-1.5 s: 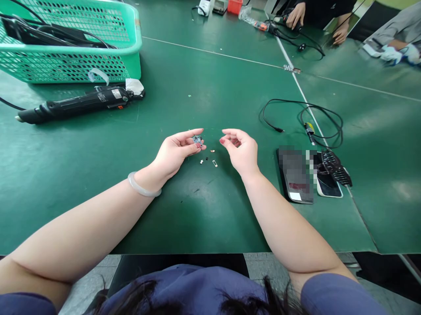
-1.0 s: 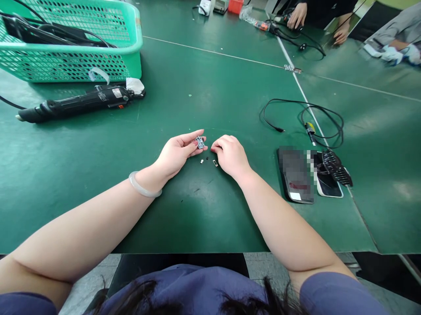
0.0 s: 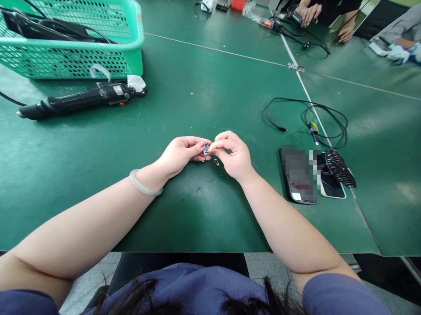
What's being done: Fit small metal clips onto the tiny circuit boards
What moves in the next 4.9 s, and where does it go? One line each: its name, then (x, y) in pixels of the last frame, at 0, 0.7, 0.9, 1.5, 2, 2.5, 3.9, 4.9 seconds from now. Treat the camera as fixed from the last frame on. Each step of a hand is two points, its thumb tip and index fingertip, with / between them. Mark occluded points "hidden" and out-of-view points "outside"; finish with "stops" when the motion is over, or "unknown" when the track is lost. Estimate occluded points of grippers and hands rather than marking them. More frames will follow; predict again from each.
tiny circuit board: (207, 150) (200, 139) (203, 141) (208, 154) (199, 134) (206, 145) (200, 140) (201, 140)
small slotted metal clip: (217, 162) (217, 162) (217, 162) (217, 162) (217, 162) (217, 162) hidden (213, 152)
tiny silver contact: (206, 155) (210, 147) (211, 145) hidden hidden hidden hidden hidden
tiny black part: (209, 157) (209, 157) (209, 157) hidden hidden (211, 146) hidden hidden
left hand: (211, 142)/(214, 146) (198, 134)/(199, 134) (202, 136)/(203, 136) (211, 147)/(212, 151) (193, 133)/(196, 128) (209, 141)/(206, 139) (203, 143)/(200, 134) (204, 144)/(201, 134)
right hand: (210, 147)/(209, 153) (203, 157)/(202, 162) (215, 145)/(210, 150) (214, 144)/(208, 149) (207, 158)/(206, 156) (216, 143)/(209, 145) (216, 152)/(215, 156) (213, 154)/(211, 152)

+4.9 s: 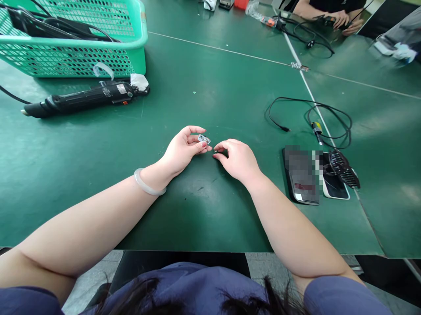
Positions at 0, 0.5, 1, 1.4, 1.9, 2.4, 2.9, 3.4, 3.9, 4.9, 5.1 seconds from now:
small slotted metal clip: (215, 151) (216, 153) (212, 147) (213, 148) (212, 146) (229, 160) (224, 155) (218, 153) (212, 147) stops
left hand: (207, 142)/(204, 133) (207, 143)/(205, 134) (211, 150)/(211, 140) (210, 151)/(211, 140) (210, 149)/(211, 138) (208, 144)/(208, 136) (209, 145)/(208, 137) (207, 145)/(207, 135) (211, 150)/(211, 140) stops
right hand: (216, 153)/(214, 151) (222, 152)/(220, 156) (216, 148)/(213, 151) (215, 148)/(213, 151) (215, 146)/(212, 146) (229, 147)/(225, 147) (227, 156)/(220, 155) (222, 153)/(222, 156) (216, 148)/(214, 152) (215, 147)/(213, 150) (217, 144)/(214, 147)

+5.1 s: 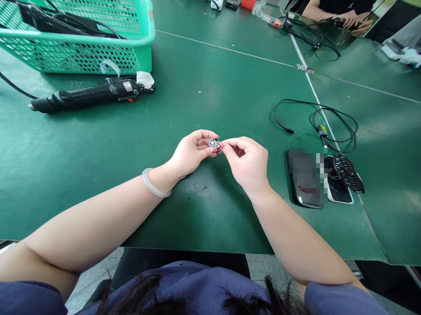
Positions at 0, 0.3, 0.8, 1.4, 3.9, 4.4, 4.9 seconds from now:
tiny circuit board: (214, 144) (214, 141) (216, 142) (216, 133) hidden hidden hidden
left hand: (219, 150)/(217, 139) (219, 146)/(215, 136) (218, 148)/(218, 136) (218, 151)/(215, 125) unknown
right hand: (223, 144)/(220, 147) (214, 149)/(218, 142) (219, 145)/(218, 141) (221, 137)/(218, 129) (225, 132)/(223, 139) (220, 135)/(218, 140) (217, 145)/(209, 144)

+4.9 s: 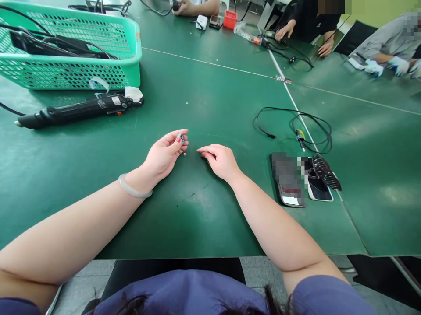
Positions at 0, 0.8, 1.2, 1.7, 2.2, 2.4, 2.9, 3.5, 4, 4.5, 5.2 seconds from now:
tiny circuit board: (181, 137) (190, 147) (193, 149) (196, 153) (196, 151) (196, 150) (196, 151) (197, 151) (196, 152) (182, 140) (194, 150)
left hand: (182, 137)/(186, 132) (195, 153)/(196, 141) (199, 157)/(200, 143) (202, 160)/(204, 148) (201, 153)/(204, 145) (200, 152)/(204, 144) (200, 158)/(204, 143) (199, 158)/(204, 144) (199, 156)/(203, 148) (187, 140)/(188, 136) (199, 152)/(199, 146)
right hand: (204, 152)/(196, 152) (210, 149)/(202, 148) (204, 152)/(202, 149) (199, 153)/(199, 155) (200, 152)/(199, 156) (201, 154)/(198, 152) (201, 154)/(200, 155) (201, 154)/(201, 155) (202, 151)/(205, 153) (200, 152)/(199, 151) (201, 150)/(196, 152)

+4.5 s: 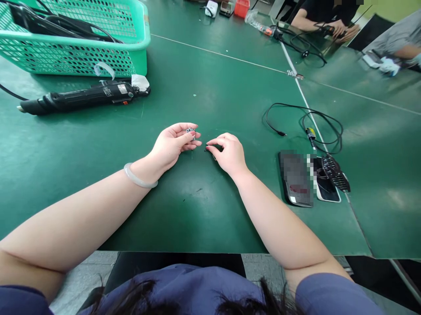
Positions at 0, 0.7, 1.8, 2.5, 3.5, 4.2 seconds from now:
tiny circuit board: (190, 132) (203, 144) (193, 131) (200, 142) stops
left hand: (196, 132)/(197, 128) (208, 146)/(208, 140) (198, 134)/(196, 127) (207, 147)/(199, 139) (210, 151)/(202, 141) (207, 149)/(205, 136)

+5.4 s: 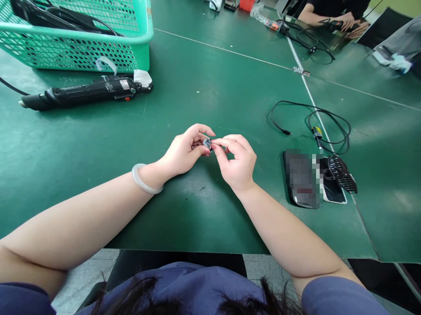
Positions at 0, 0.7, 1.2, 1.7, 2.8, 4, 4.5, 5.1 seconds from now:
tiny circuit board: (207, 144) (207, 144) (207, 142) (182, 122) (196, 130) (209, 149) (201, 136) (205, 139)
left hand: (205, 150)/(212, 137) (207, 150)/(213, 139) (205, 145)/(208, 133) (182, 123)/(180, 115) (195, 132)/(197, 123) (214, 151)/(214, 136) (204, 136)/(204, 128) (206, 141)/(208, 132)
right hand: (215, 145)/(211, 144) (214, 147)/(209, 147) (216, 144)/(209, 144) (198, 155)/(196, 150) (201, 150)/(202, 149) (213, 143)/(207, 149) (214, 156)/(218, 151) (217, 151)/(214, 153)

